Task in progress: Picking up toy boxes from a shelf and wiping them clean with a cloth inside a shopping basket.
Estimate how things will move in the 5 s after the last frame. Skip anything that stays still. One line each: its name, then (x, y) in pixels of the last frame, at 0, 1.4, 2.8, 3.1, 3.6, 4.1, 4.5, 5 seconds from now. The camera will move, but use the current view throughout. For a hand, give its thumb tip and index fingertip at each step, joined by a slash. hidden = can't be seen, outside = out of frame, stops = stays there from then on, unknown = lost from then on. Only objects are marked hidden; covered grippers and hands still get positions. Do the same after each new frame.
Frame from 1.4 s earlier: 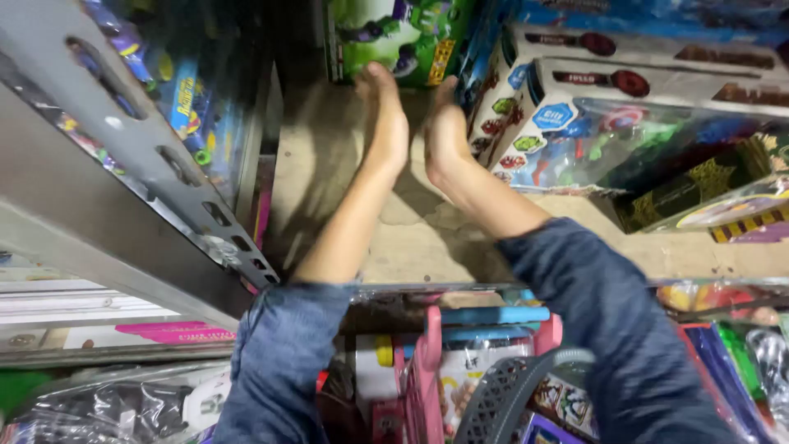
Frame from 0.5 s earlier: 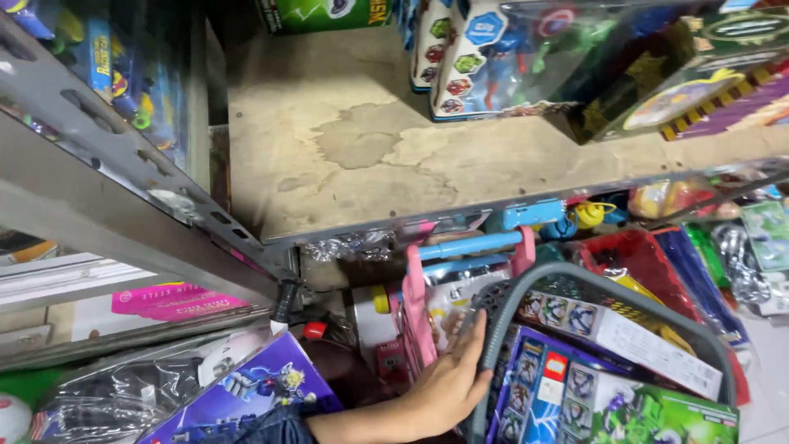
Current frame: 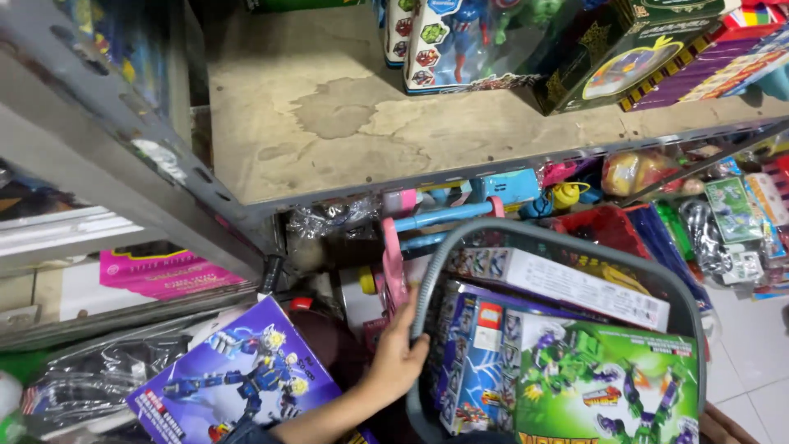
gray plastic shopping basket: (557, 352) (476, 307) (463, 314) (463, 314) (459, 305) (463, 329) (483, 342) (397, 353)
green Heroism toy box: (607, 385) (535, 337) (512, 363) (506, 381) (515, 372) (414, 363) (432, 372) (361, 400)
yellow cloth: (613, 276) (613, 276) (625, 250) (603, 282) (600, 272) (585, 299) (620, 285) (554, 287)
left hand: (426, 338)/(415, 287) (332, 372)/(296, 331) (432, 365)/(389, 311) (425, 375)/(394, 329) (446, 388)/(399, 327) (327, 364)/(287, 326) (319, 371)/(287, 325) (232, 430)/(196, 378)
right hand: (744, 414)/(736, 392) (613, 341)/(613, 312) (659, 274)/(661, 259) (614, 304)/(612, 296) (616, 302)/(612, 297) (613, 304)/(612, 302) (664, 295)/(662, 295) (593, 283)/(587, 278)

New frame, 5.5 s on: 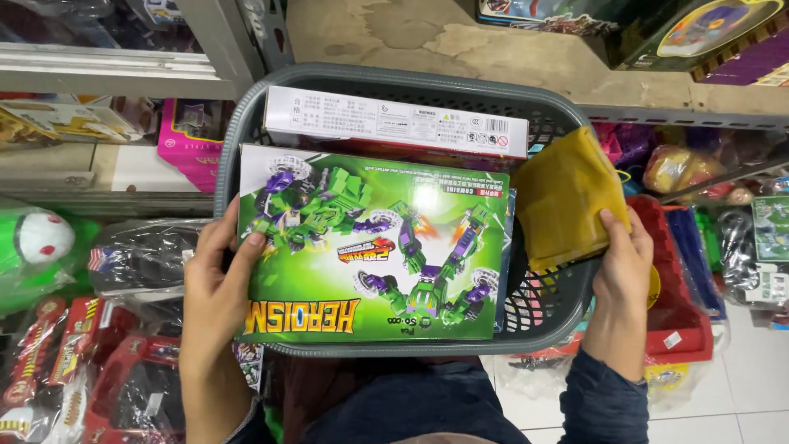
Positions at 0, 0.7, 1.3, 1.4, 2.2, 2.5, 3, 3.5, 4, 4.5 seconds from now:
gray plastic shopping basket: (413, 212) (382, 218) stops
green Heroism toy box: (372, 244) (359, 263) (343, 276) (344, 282) (351, 275) (350, 275) (346, 276) (338, 278) (347, 275) (351, 269)
yellow cloth: (568, 200) (480, 242) (435, 239) (394, 288) (424, 242) (416, 243) (432, 221) (405, 264) (439, 256) (460, 253)
left hand: (258, 240)/(241, 202) (248, 265)/(227, 225) (239, 288)/(216, 249) (236, 289)/(214, 249) (240, 282)/(217, 243) (239, 278)/(217, 242) (237, 278)/(211, 239) (223, 285)/(199, 245) (237, 287)/(210, 250) (241, 285)/(209, 246)
right hand: (601, 213)/(597, 203) (477, 302)/(487, 282) (397, 304)/(383, 250) (400, 335)/(356, 291) (397, 298)/(372, 251) (385, 308)/(364, 256) (397, 299)/(373, 251) (410, 320)/(370, 273) (411, 313)/(393, 269) (439, 314)/(418, 272)

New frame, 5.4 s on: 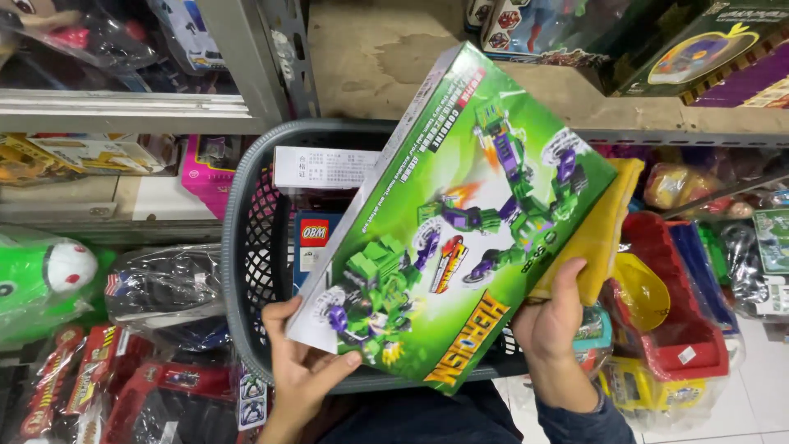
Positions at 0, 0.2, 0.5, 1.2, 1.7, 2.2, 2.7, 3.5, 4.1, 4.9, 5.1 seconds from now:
green Heroism toy box: (451, 220) (481, 227) (433, 252) (384, 310) (384, 300) (388, 292) (389, 296) (396, 294) (387, 294) (381, 287) (384, 286)
yellow cloth: (600, 234) (608, 216) (559, 166) (502, 200) (456, 268) (473, 236) (389, 298) (324, 280) (449, 299) (391, 352) (368, 353)
left hand: (353, 354)/(299, 298) (365, 357)/(334, 294) (360, 204)/(308, 138) (307, 349)/(286, 303) (292, 334)/(257, 289) (290, 333)/(259, 287) (283, 340)/(259, 290) (282, 346)/(273, 303) (278, 335)/(255, 296) (271, 328)/(250, 292) (268, 329)/(252, 291)
right hand: (583, 260)/(568, 221) (544, 245)/(567, 206) (522, 224)/(543, 134) (509, 229)/(517, 180) (434, 318)/(420, 263) (425, 314)/(399, 260) (394, 353)/(344, 318) (330, 332)/(275, 287) (419, 357)/(395, 316) (424, 407)/(350, 391) (407, 417)/(326, 398)

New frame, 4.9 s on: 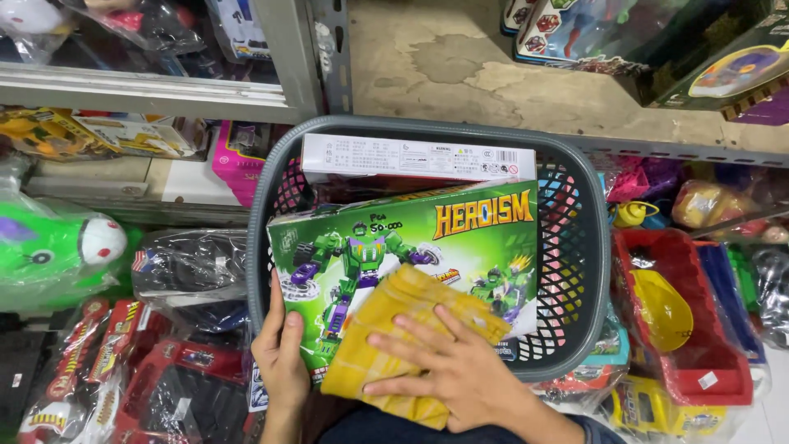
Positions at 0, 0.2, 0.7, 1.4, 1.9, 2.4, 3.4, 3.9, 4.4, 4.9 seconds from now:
yellow cloth: (411, 345) (389, 344) (377, 337) (450, 282) (475, 249) (385, 236) (501, 258) (461, 293) (375, 314) (382, 274)
left hand: (296, 312)/(278, 275) (294, 312)/(280, 274) (239, 331)/(281, 273) (305, 320)/(277, 282) (306, 316)/(278, 278) (257, 337)/(279, 283) (304, 316)/(272, 279) (304, 312)/(272, 277) (230, 336)/(273, 277) (314, 330)/(276, 282)
right hand: (439, 402)/(369, 379) (422, 410)/(347, 384) (401, 388)/(335, 364) (429, 336)/(401, 292) (430, 288)/(423, 236) (371, 331)/(315, 282) (447, 317)/(434, 273) (430, 372)/(397, 329) (406, 385)/(326, 359) (377, 322)/(337, 281)

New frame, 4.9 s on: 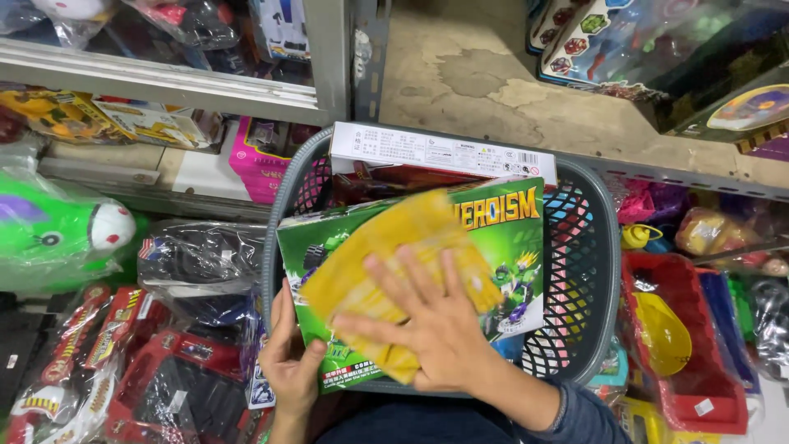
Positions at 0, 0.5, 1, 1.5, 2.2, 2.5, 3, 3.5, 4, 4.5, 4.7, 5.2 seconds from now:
green Heroism toy box: (413, 284) (411, 279) (406, 280) (401, 277) (408, 268) (413, 275) (410, 272) (404, 273) (403, 264) (397, 269) (399, 272) (404, 275)
yellow cloth: (401, 280) (435, 207) (487, 277) (461, 329) (387, 302) (416, 250) (350, 274) (514, 247) (524, 283) (451, 295) (517, 245) (491, 258)
left hand: (327, 332)/(289, 281) (338, 338)/(291, 281) (322, 322)/(285, 280) (313, 316)/(280, 276) (243, 344)/(288, 275) (269, 353)/(287, 279) (322, 334)/(306, 304) (317, 325)/(285, 282) (306, 309)/(281, 268) (302, 311)/(277, 273) stops
right hand: (392, 328)/(358, 285) (397, 290)/(357, 242) (444, 340)/(423, 301) (454, 386)/(430, 339) (417, 385)/(336, 360) (398, 343)/(345, 305) (377, 332)/(312, 299) (462, 291)/(457, 246) (472, 342)/(455, 303) (456, 337)/(413, 303) (461, 292)/(453, 250) (454, 311)/(439, 260)

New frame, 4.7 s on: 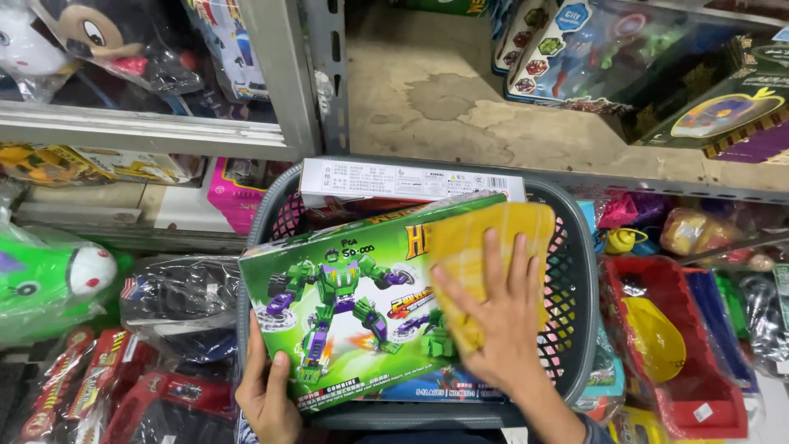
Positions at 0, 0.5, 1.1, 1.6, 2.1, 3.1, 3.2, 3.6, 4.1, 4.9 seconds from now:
green Heroism toy box: (380, 302) (387, 304) (388, 302) (386, 300) (381, 301) (386, 299) (385, 303) (381, 290) (408, 317) (402, 320)
yellow cloth: (491, 271) (468, 285) (397, 301) (371, 299) (493, 308) (430, 248) (404, 315) (532, 259) (584, 285) (575, 281)
left hand: (283, 352)/(258, 314) (287, 354)/(260, 316) (282, 356)/(264, 317) (223, 398)/(265, 309) (295, 352)/(261, 316) (251, 376)/(260, 312) (281, 359)/(259, 314) (283, 332)/(248, 289) (314, 344)/(280, 298) (304, 340)/(272, 300)
right hand: (440, 321)/(427, 280) (434, 341)/(416, 291) (408, 353)/(352, 316) (358, 366)/(308, 320) (456, 372)/(424, 341) (372, 345)/(341, 289) (381, 369)/(348, 323) (531, 293)/(520, 237) (614, 339)/(600, 269) (579, 344)/(580, 281)

